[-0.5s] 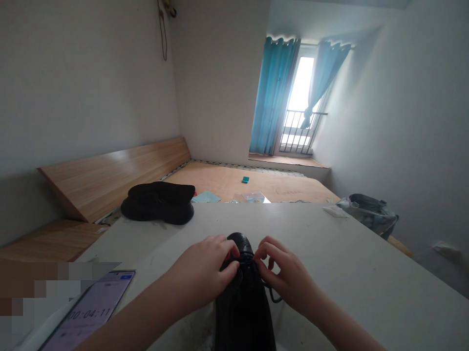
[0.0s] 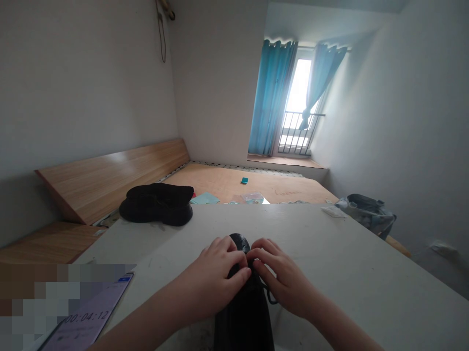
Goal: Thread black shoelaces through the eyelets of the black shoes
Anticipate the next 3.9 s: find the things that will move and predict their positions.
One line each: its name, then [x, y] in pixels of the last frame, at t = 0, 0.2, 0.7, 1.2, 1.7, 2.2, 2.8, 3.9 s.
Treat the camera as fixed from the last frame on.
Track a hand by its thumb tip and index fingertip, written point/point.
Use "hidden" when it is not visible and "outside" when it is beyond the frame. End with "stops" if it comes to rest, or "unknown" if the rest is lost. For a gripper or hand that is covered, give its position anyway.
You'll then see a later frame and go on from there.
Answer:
black shoelace: [268, 288] [267, 290] [266, 260] [278, 281] [250, 264] [250, 250] [287, 229] [252, 229]
left hand: [248, 267]/[244, 277] [254, 247]/[242, 272] [242, 251]/[236, 273] [240, 261]/[242, 273] [239, 230]/[225, 259] [237, 232]/[226, 260] [241, 249]/[226, 278] [229, 233]/[219, 244]
right hand: [254, 261]/[247, 267] [253, 263]/[250, 271] [277, 241]/[267, 248] [283, 259]/[283, 294] [255, 264]/[260, 271] [251, 247]/[254, 258] [293, 230]/[292, 228] [282, 234]/[282, 245]

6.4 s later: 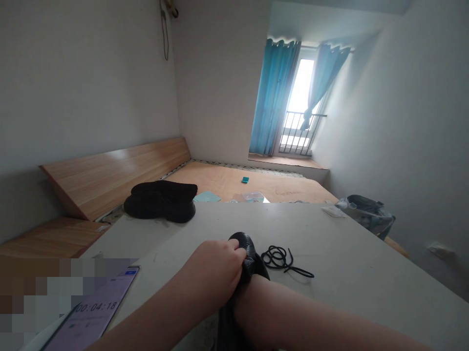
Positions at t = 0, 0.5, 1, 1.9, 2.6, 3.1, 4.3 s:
black leather shoe: [240, 283] [241, 281] [235, 292] [249, 295] [230, 305] [232, 310] [232, 305]
black insole: hidden hidden hidden [271, 195] [266, 293] [266, 294] [262, 290]
left hand: [236, 264]/[238, 271] [234, 266]/[237, 272] [237, 265]/[237, 271] [242, 282]/[254, 267] [231, 279]/[237, 278] [235, 281]/[247, 277] [239, 315]/[258, 271]

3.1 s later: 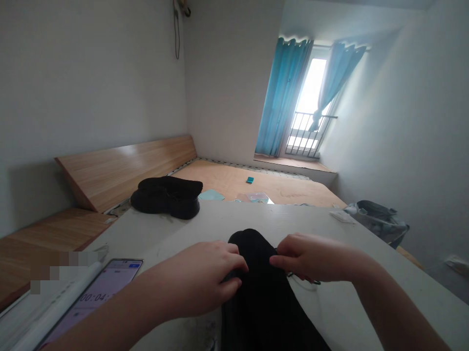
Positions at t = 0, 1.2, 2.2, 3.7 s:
black leather shoe: [234, 312] [235, 306] [253, 328] [240, 338]
black shoelace: [304, 279] [286, 257] [300, 208] [267, 290]
black insole: [271, 297] [267, 293] [256, 298] [275, 299]
left hand: [239, 282]/[251, 278] [242, 317]/[262, 273] [286, 275]/[294, 277] [254, 290]/[251, 305]
right hand: [271, 255]/[295, 272] [271, 250]/[274, 252] [290, 201]/[292, 203] [264, 252]/[243, 261]

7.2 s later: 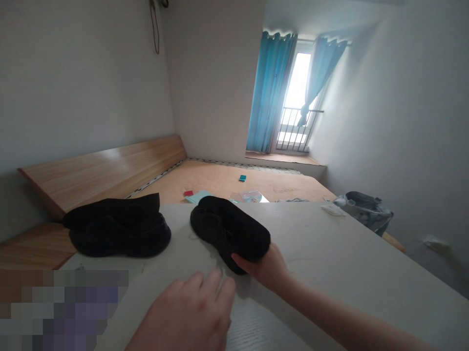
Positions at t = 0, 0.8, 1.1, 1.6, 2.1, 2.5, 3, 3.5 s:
black leather shoe: [121, 240] [121, 240] [121, 240] [121, 240] [121, 240] [121, 240] [121, 240] [237, 308]
black leather shoe: [224, 246] [218, 321] [217, 319] outside [218, 320] [215, 317] [237, 312] [116, 244]
black insole: [236, 226] [242, 320] [246, 315] [246, 315] [243, 300] [242, 298] [247, 262] [249, 272]
black shoelace: hidden hidden [218, 236] [268, 267] [288, 251] [286, 278] stops
right hand: [235, 255]/[241, 231] [232, 288]/[214, 242] [222, 266]/[216, 265] [245, 195]/[244, 216] [273, 246]/[274, 242] [242, 244]/[256, 256] [237, 234]/[238, 236] [238, 276]/[245, 260]

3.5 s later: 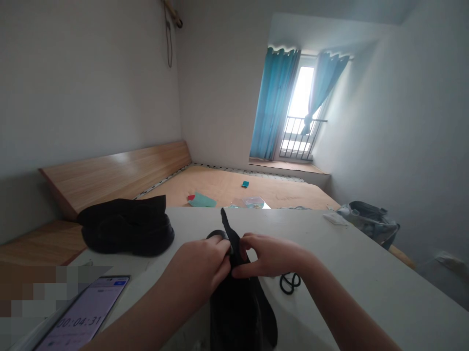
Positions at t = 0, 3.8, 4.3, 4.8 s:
black leather shoe: [234, 307] [253, 334] [239, 308] [239, 310]
black insole: [247, 273] hidden [242, 295] hidden
left hand: [225, 257]/[226, 261] [203, 285]/[244, 260] stops
right hand: [236, 274]/[244, 260] [211, 268]/[186, 262] outside unknown

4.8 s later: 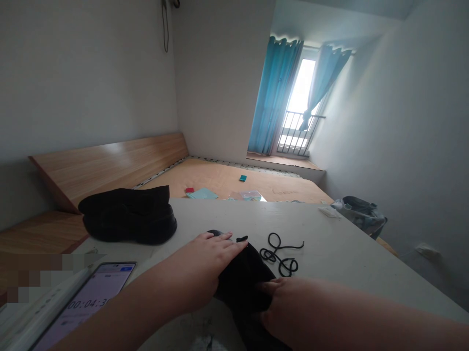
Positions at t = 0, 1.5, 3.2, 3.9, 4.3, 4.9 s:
black leather shoe: [242, 292] [240, 281] [236, 307] [244, 321] [244, 323] [243, 326]
black shoelace: [278, 255] [278, 255] [235, 185] [255, 245] stops
left hand: [213, 268]/[249, 245] [244, 325]/[246, 325] unknown

